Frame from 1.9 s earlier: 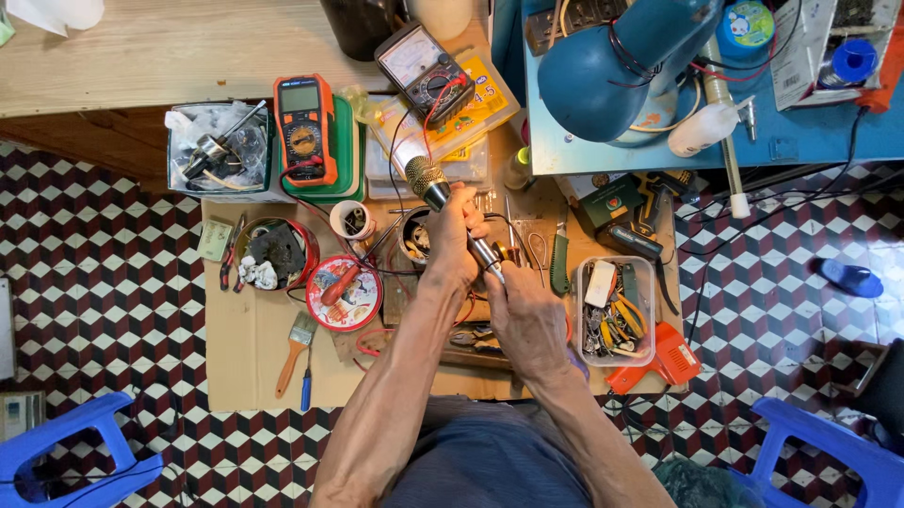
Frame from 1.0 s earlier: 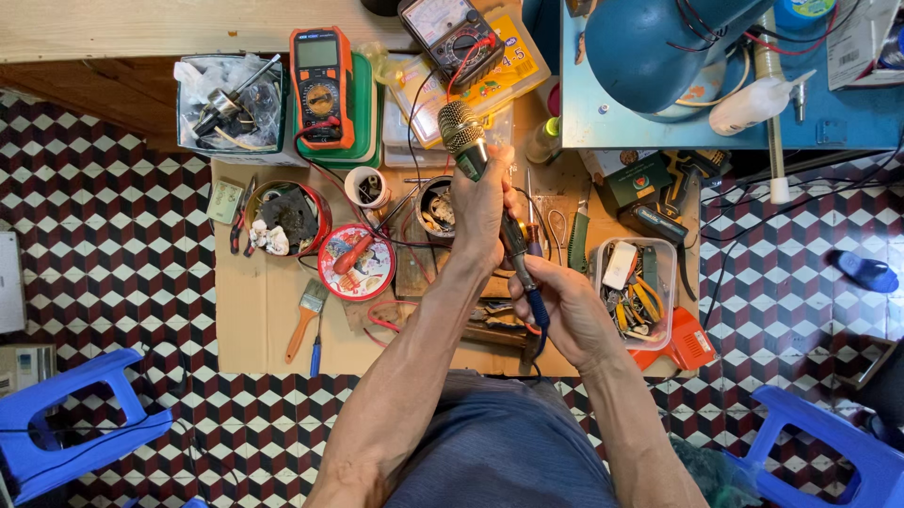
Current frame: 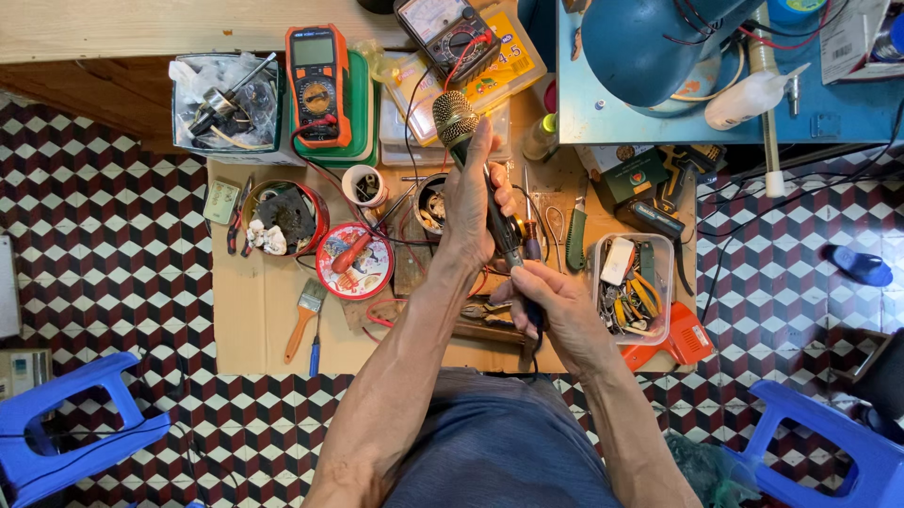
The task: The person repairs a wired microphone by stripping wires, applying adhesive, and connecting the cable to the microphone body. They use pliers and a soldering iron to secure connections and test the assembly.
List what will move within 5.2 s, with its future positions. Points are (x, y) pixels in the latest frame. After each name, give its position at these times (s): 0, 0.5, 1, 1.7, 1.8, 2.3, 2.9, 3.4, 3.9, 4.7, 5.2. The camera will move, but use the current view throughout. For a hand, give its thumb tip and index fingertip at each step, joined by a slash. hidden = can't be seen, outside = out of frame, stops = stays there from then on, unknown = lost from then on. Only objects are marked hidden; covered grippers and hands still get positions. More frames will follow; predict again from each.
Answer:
black microphone with gold mesh head: (482, 178) (465, 190) (469, 194) (487, 197) (452, 175) (488, 340) (263, 354) (524, 424) (421, 429) (283, 450) (441, 463)
dark blue microphone cable: (537, 339) hidden hidden (522, 355) (510, 345) (467, 449) (464, 433) (532, 474) (602, 452) (377, 390) (488, 445)
left hand: (480, 129)/(499, 146) (470, 140)/(465, 163) (466, 142)/(463, 174) (492, 195)/(517, 181) (465, 185)/(493, 166) (523, 366)/(518, 368) (303, 326)/(329, 320) (564, 453)/(547, 437) (476, 434)/(461, 421) (330, 439)/(341, 421) (495, 472)/(495, 463)
right hand: (523, 270)/(500, 274) (510, 269)/(520, 264) (511, 258)/(524, 258) (499, 327)/(512, 294) (503, 379)/(504, 352) (620, 403)/(600, 408) (588, 493)/outside (531, 481)/(538, 471) (593, 449)/(600, 469) (568, 445)/(589, 463) (527, 474)/(538, 464)

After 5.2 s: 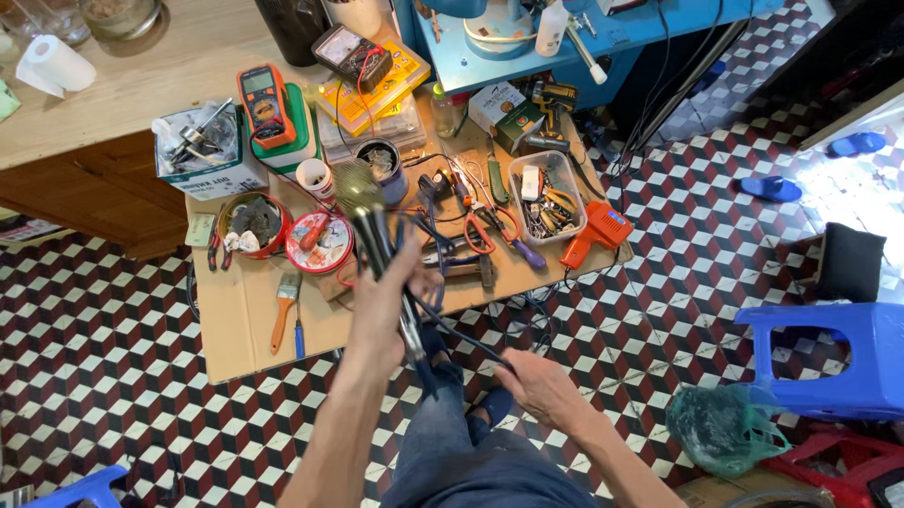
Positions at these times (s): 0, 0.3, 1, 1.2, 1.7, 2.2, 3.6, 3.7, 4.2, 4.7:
black microphone with gold mesh head: (379, 251) (278, 211) (406, 246) (355, 222) (446, 253) (370, 171) (418, 213) (401, 208) (458, 257) (445, 224)
dark blue microphone cable: (438, 308) (368, 276) (461, 298) (421, 273) (476, 252) (420, 235) (446, 272) (434, 267) (492, 279) (507, 259)
left hand: (412, 243)/(420, 257) (320, 201)/(333, 219) (436, 239)/(440, 252) (378, 215)/(382, 230) (480, 257)/(486, 278) (387, 168)/(392, 183) (440, 231)/(447, 241) (426, 236)/(438, 240) (486, 261)/(489, 275) (475, 227)/(476, 244)
right hand: (500, 373)/(509, 368) (562, 393)/(579, 404) (515, 386)/(519, 383) (577, 442)/(580, 445) (485, 290)/(480, 277) (543, 394)/(546, 389) (574, 411)/(588, 430) (595, 393)/(610, 417) (534, 255)/(524, 242) (520, 335)/(525, 309)

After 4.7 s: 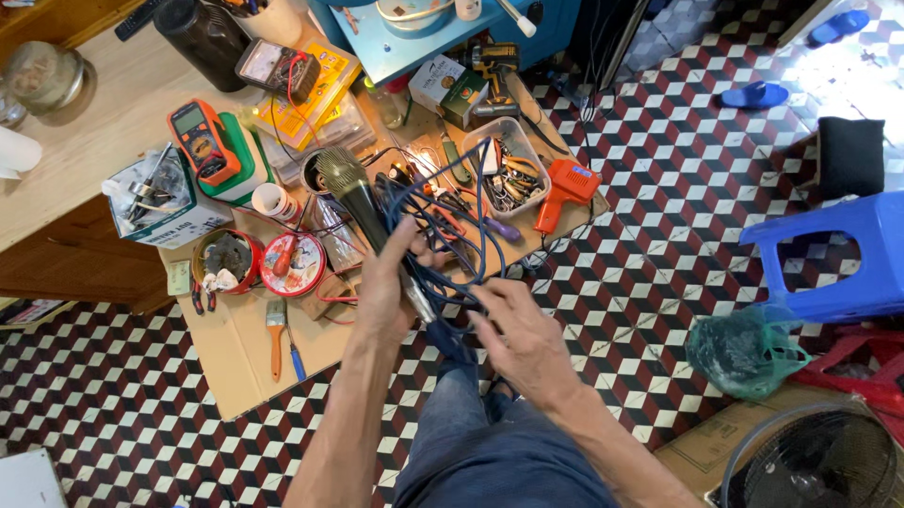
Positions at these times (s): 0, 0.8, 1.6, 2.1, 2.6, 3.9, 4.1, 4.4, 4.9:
black microphone with gold mesh head: (374, 226) (172, 162) (341, 208) (366, 260) (407, 239) (396, 227) (378, 226) (365, 198) (313, 114)
dark blue microphone cable: (449, 247) (285, 224) (427, 254) (415, 282) (473, 237) (453, 230) (433, 236) (434, 216) (404, 187)
left hand: (407, 221)/(414, 238) (201, 159)/(204, 185) (367, 194)/(378, 211) (399, 255)/(396, 267) (424, 231)/(444, 244) (420, 220)/(435, 234) (410, 213)/(411, 223) (389, 184)/(396, 193) (305, 102)/(343, 116)
right hand: (479, 323)/(479, 295) (607, 370)/(624, 376) (515, 364)/(510, 341) (580, 284)/(597, 288) (443, 279)/(435, 253) (438, 263)/(428, 234) (431, 299)/(428, 268) (449, 314)/(445, 285) (582, 322)/(580, 342)

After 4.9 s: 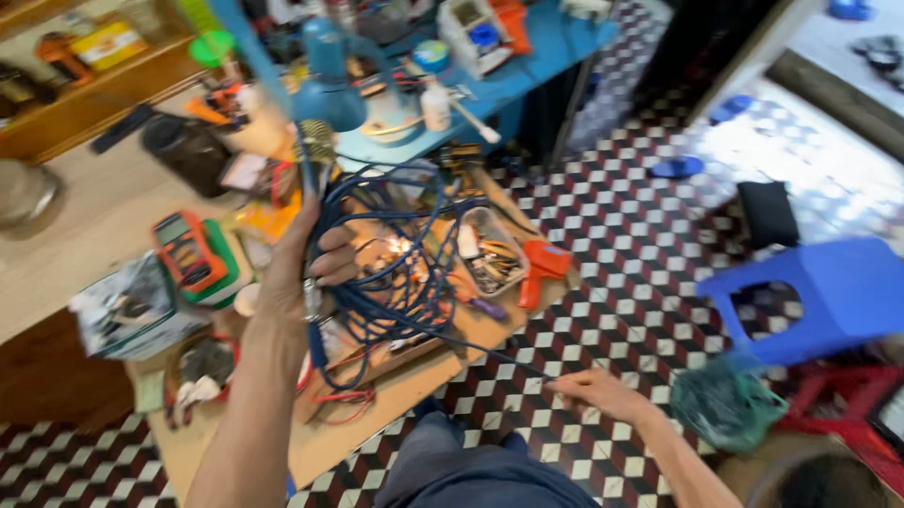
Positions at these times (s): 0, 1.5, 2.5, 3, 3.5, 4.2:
black microphone with gold mesh head: (312, 212) (299, 255) (286, 288) (276, 310) (248, 366) (317, 334)
dark blue microphone cable: (388, 268) (326, 236) (288, 316) (297, 294) (408, 224) (404, 227)
left hand: (305, 201)/(339, 213) (321, 242)/(333, 248) (300, 275)/(329, 289) (279, 296)/(309, 310) (246, 341)/(280, 349) (341, 314)/(353, 333)
right hand: (557, 383)/(556, 402) (378, 182)/(374, 167) (336, 307)/(339, 309) (318, 313)/(320, 317) (416, 243)/(417, 244) (426, 234)/(428, 236)

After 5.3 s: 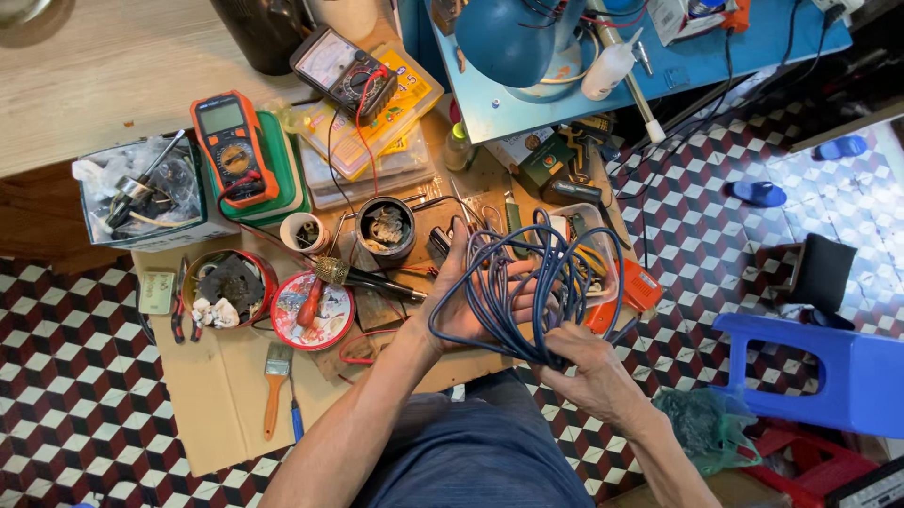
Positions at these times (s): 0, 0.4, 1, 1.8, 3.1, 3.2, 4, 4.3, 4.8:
dark blue microphone cable: (525, 289) (498, 310) (471, 299) (507, 264) (487, 266) (484, 266) (478, 256) (484, 266) (480, 275)
left hand: (456, 221)/(541, 264) (497, 271)/(526, 283) (473, 296)/(465, 298) (509, 233)/(497, 252) (452, 261)/(456, 250) (449, 260)/(449, 247) (443, 242)/(445, 228) (471, 233)/(472, 219) (482, 230)/(480, 255)
right hand: (537, 370)/(532, 351) (539, 390)/(536, 346) (802, 331)/(790, 323) (604, 293)/(596, 288) (506, 268)/(492, 265) (502, 271)/(492, 267) (518, 239)/(507, 241) (508, 235)/(501, 232) (508, 233)/(502, 224)

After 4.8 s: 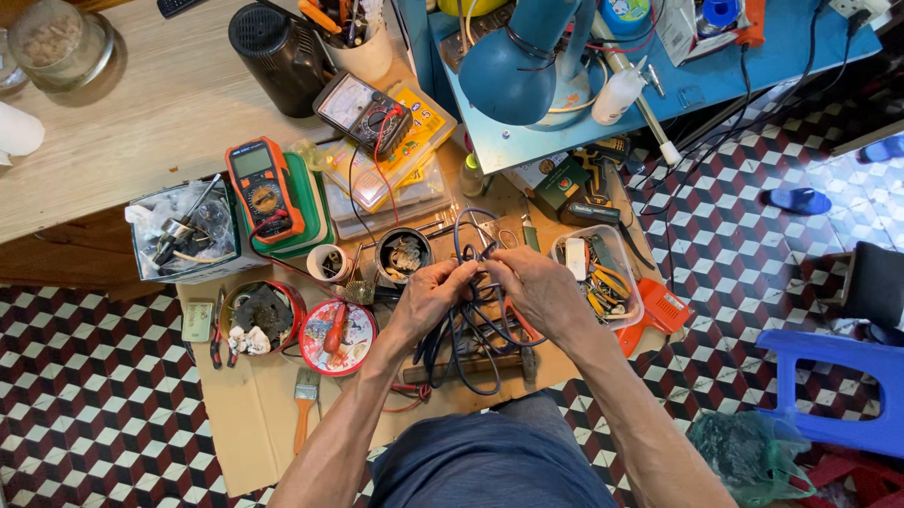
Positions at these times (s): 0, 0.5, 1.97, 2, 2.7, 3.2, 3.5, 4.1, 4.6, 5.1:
dark blue microphone cable: (470, 308) (469, 305) (460, 314) (459, 315) (466, 309) (470, 298) (486, 300) (503, 292) (518, 274) (515, 272)
left hand: (472, 264)/(472, 287) (479, 294)/(481, 289) (414, 310)/(444, 304) (415, 311)/(443, 306) (415, 338)/(438, 339) (411, 312)/(410, 319) (519, 271)/(511, 239) (541, 250)/(537, 240) (528, 234)/(524, 237) (516, 243)/(512, 243)
right hand: (495, 267)/(491, 257) (500, 292)/(494, 288) (487, 284)/(499, 281) (486, 283)/(498, 280) (519, 250)/(531, 246) (506, 261)/(517, 240) (523, 243)/(518, 244) (547, 217)/(536, 224) (669, 135)/(661, 132) (639, 122)/(651, 107)

